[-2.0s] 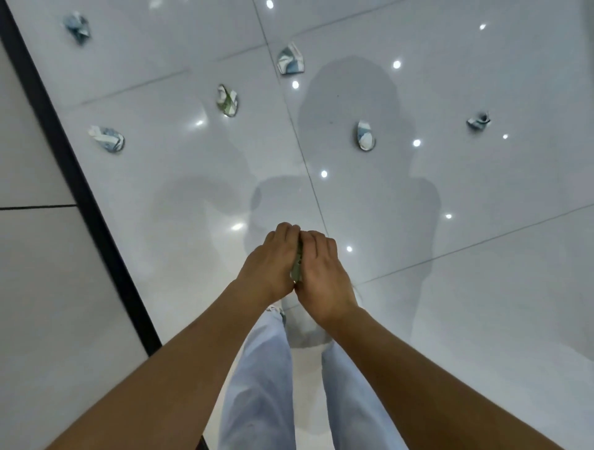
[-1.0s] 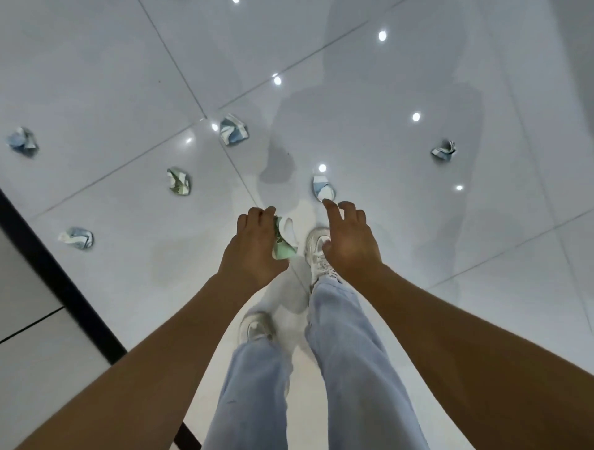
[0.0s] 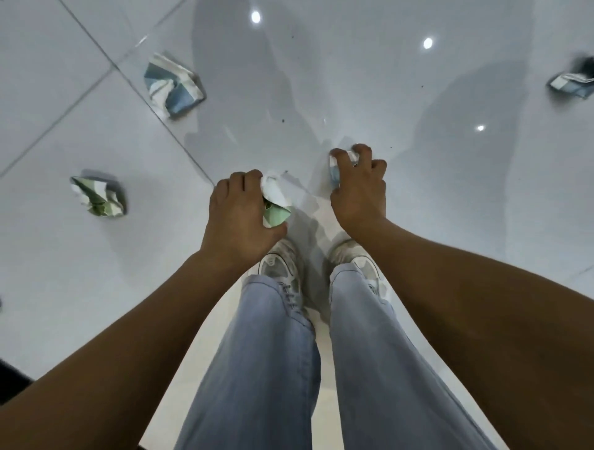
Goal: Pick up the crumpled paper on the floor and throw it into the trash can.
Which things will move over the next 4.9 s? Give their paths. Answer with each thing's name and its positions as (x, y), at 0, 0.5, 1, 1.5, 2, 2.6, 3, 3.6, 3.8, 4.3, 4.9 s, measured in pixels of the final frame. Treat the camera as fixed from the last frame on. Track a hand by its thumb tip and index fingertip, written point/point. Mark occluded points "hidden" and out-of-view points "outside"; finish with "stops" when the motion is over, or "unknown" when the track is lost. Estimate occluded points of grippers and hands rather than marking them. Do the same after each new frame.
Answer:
crumpled green and white paper: (274, 200) (298, 225) hidden hidden hidden hidden outside outside outside outside outside
crumpled blue and white paper: (339, 167) (401, 203) hidden hidden hidden hidden outside outside outside outside hidden
left hand: (287, 220)/(260, 179) (303, 274)/(260, 182) unknown
right hand: (343, 192)/(335, 153) (400, 243)/(403, 149) unknown

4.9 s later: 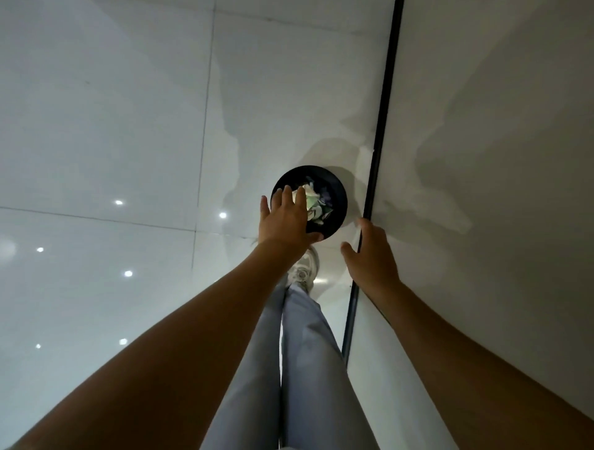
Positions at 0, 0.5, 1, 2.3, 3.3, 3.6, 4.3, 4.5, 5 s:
left hand: (320, 233)/(299, 180) (226, 275)/(205, 253) (110, 410)/(95, 392) outside outside outside outside outside outside
right hand: (344, 241)/(358, 214) (246, 266)/(241, 237) (126, 387)/(117, 357) outside outside outside outside outside outside

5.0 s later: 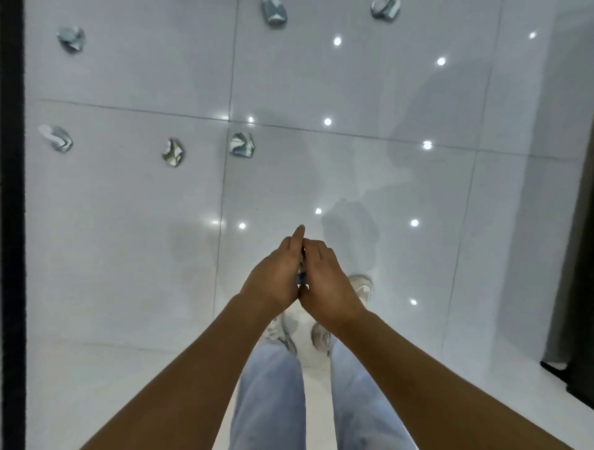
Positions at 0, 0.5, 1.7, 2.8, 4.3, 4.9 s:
crumpled dark blue and white paper: (303, 269) (187, 270) (176, 165) (20, 46) outside outside
crumpled blue and white paper: (241, 145) (241, 145) (234, 146) (88, 83) outside outside
left hand: (300, 275)/(303, 219) (179, 282)/(178, 243) (180, 169)/(173, 149) outside outside outside
right hand: (303, 280)/(293, 241) (200, 283)/(192, 237) (233, 154)/(233, 130) (57, 89)/(95, 25) outside outside

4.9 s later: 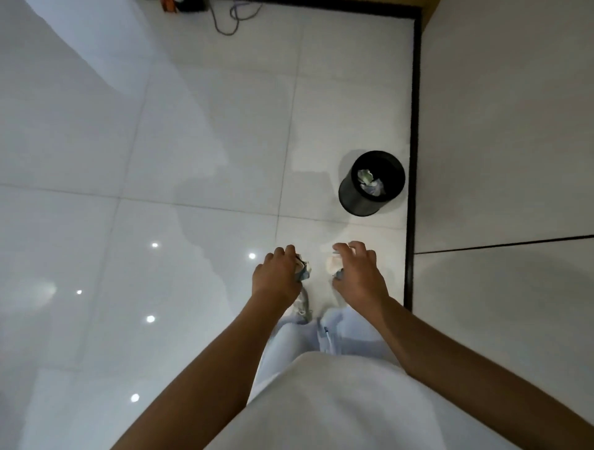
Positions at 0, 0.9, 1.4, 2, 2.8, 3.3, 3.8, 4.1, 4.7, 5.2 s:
crumpled dark blue and white paper: (301, 268) (386, 150) (388, 157) hidden hidden hidden hidden hidden hidden hidden
crumpled blue and white paper: (335, 265) (420, 144) hidden hidden hidden hidden hidden hidden hidden hidden
left hand: (297, 274)/(292, 251) (390, 154)/(381, 138) (389, 163)/(382, 144) (392, 161)/(381, 151) (327, 273)/(315, 273) (310, 427)/(302, 426) outside outside outside outside
right hand: (334, 277)/(334, 245) (416, 151)/(421, 132) (411, 162)/(420, 153) (408, 161)/(408, 148) (331, 257)/(314, 249) (307, 412)/(289, 408) outside outside outside outside

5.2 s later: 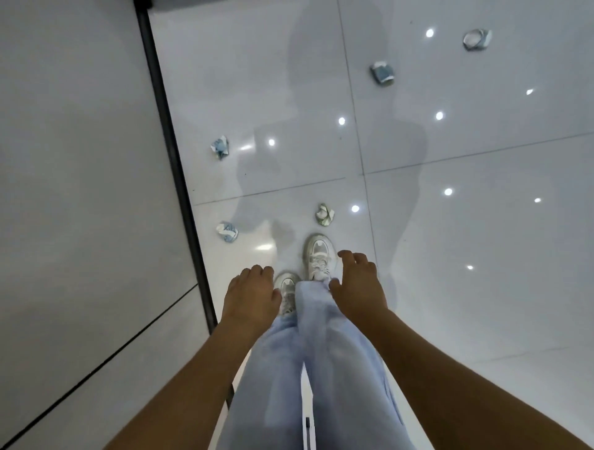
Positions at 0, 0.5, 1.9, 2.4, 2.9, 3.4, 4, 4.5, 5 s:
crumpled olive green and white paper: (324, 214) (324, 214) (277, 213) (232, 237) (220, 253) (221, 247) (252, 195) (334, 308) outside
crumpled light blue and white paper: (227, 232) (227, 232) (227, 232) (227, 232) (227, 232) (221, 226) (293, 178) (406, 379) outside
left hand: (278, 280)/(272, 267) (280, 225)/(277, 217) (276, 221)/(271, 184) (239, 243)/(216, 221) (229, 255)/(206, 241) (227, 245)/(207, 240) (257, 204)/(238, 166) (344, 356)/(381, 283) outside
right hand: (334, 274)/(340, 248) (322, 219)/(331, 203) (263, 219)/(272, 186) (248, 230)/(251, 206) (236, 234)/(223, 218) (233, 233)/(218, 216) (295, 195)/(290, 144) (385, 400)/(459, 343) outside

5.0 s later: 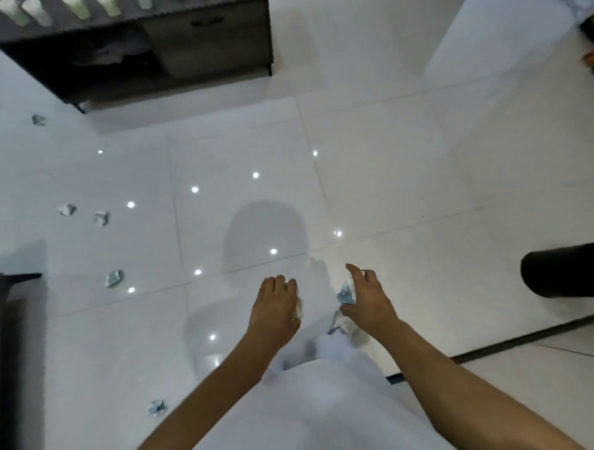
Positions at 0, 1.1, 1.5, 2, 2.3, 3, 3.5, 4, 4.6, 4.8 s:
crumpled olive green and white paper: (299, 308) outside outside outside outside outside hidden hidden hidden hidden
crumpled light blue and white paper: (346, 290) outside outside outside outside hidden hidden hidden hidden hidden
left hand: (300, 311)/(295, 281) outside outside outside outside outside outside outside outside/(579, 174) (533, 195)/(515, 183)
right hand: (344, 304)/(348, 264) outside outside outside outside outside outside outside outside (542, 199)/(529, 177)

